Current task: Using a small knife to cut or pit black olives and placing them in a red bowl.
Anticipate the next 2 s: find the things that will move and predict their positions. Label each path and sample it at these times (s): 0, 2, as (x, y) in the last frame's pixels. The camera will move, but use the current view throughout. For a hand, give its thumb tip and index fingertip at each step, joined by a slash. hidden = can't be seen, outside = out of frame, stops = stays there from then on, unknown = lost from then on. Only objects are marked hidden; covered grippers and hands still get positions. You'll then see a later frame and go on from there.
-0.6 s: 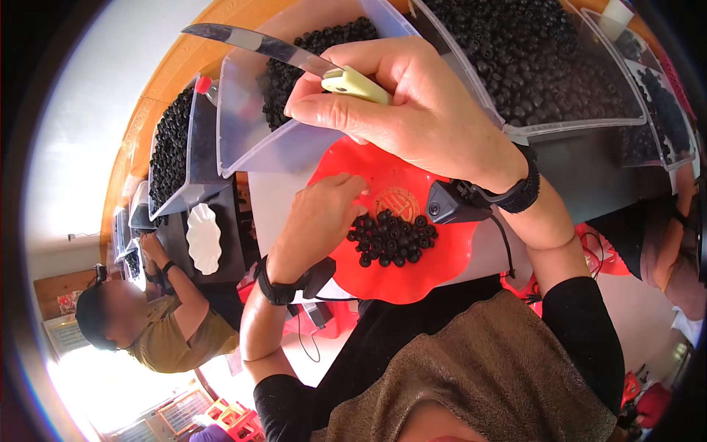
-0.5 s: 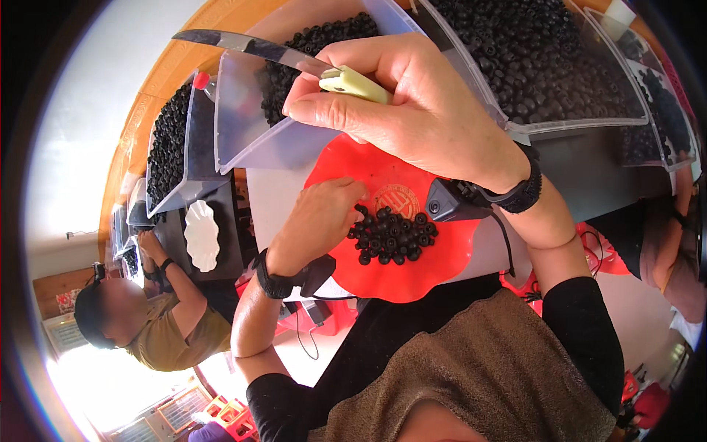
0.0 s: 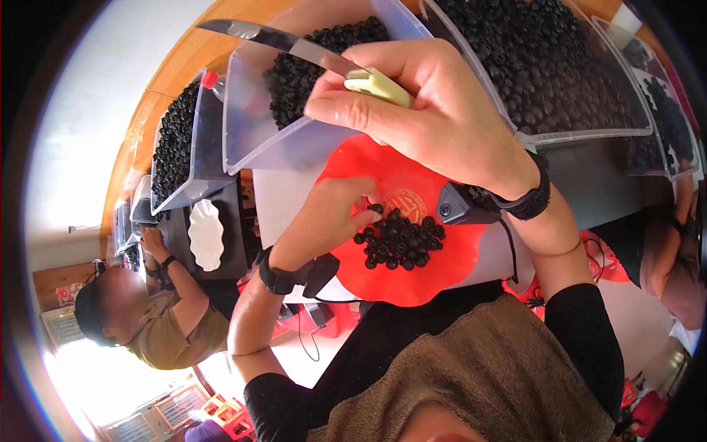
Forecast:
small knife with pale yellow handle: (314, 53) (311, 197)
black olive: (376, 209) (295, 222)
left hand: (369, 216)/(368, 204) (280, 224)/(279, 215)
right hand: (324, 117)/(339, 120) (332, 214)/(339, 180)

